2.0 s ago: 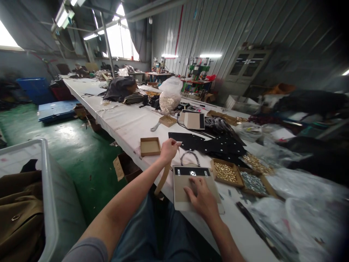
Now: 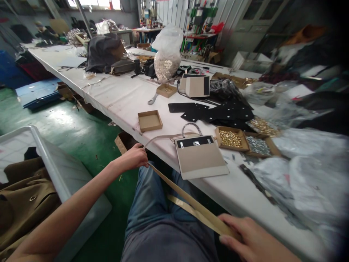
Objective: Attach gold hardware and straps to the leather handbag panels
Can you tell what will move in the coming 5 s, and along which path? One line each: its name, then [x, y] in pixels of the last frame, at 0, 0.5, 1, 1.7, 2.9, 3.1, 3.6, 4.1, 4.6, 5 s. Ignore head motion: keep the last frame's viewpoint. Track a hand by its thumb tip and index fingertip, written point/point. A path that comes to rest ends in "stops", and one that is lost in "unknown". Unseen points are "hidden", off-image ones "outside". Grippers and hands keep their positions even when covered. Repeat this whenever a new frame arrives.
long beige strap: [185, 198] [200, 189] [208, 213] [227, 218] [186, 188] [182, 190] [176, 198] [166, 202] [180, 182] [172, 189]
left hand: [150, 167]/[146, 168] [203, 211]/[208, 173] [197, 201]/[195, 204] [231, 209]/[228, 190] [238, 203]/[227, 204] [231, 199]/[222, 201] [228, 204]/[217, 206] [216, 187]/[208, 191] [212, 190]/[210, 195] [211, 185]/[208, 191]
right hand: [221, 231]/[219, 230] [218, 209]/[211, 211] [258, 236]/[251, 234] [261, 220]/[260, 214] [232, 208]/[227, 206] [236, 216]/[231, 215] [244, 196]/[238, 199] outside/[268, 260] [261, 217]/[258, 212] [225, 191]/[224, 178]

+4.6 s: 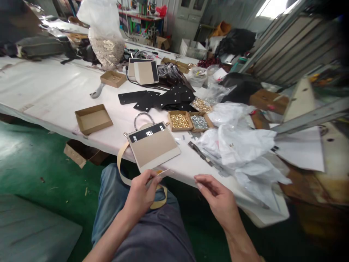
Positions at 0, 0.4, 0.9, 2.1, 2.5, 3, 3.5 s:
long beige strap: [127, 182] [119, 193] [118, 201] [125, 179] [127, 168] [124, 167] [121, 184]
left hand: [159, 178]/[158, 183] [157, 173]/[156, 179] [148, 164]/[146, 171] [140, 134]/[138, 138] [140, 134]/[138, 139] [139, 136]/[135, 141] [141, 135]/[139, 142]
right hand: [197, 183]/[196, 179] [168, 174]/[170, 160] [151, 159]/[154, 150] [149, 129]/[150, 133] [149, 129]/[152, 129] [145, 133]/[147, 134] [144, 134]/[147, 136]

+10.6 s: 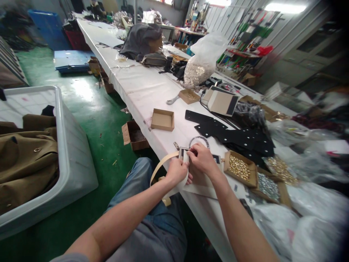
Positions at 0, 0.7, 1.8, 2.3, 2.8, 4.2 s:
beige handbag with black top band and ring handle: [201, 175] [201, 175] [201, 175] [201, 174] [193, 165] [193, 163]
long beige strap: [163, 196] [162, 193] [157, 196] [162, 197] [172, 211] [177, 209]
left hand: [190, 161]/[190, 170] [190, 162]/[189, 171] [192, 193]/[191, 202] [184, 174]/[181, 183] [212, 179]/[204, 184] [218, 177]/[210, 189]
right hand: [189, 151]/[191, 153] [186, 157]/[182, 148] [184, 156]/[184, 153] [219, 167]/[230, 164] [219, 172]/[221, 172] [222, 175]/[221, 179]

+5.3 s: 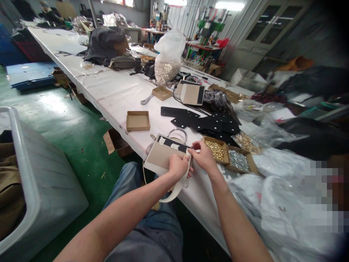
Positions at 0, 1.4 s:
left hand: [190, 155]/[191, 166] [195, 167]/[192, 174]
right hand: [190, 149]/[191, 146] [189, 155]/[187, 152]

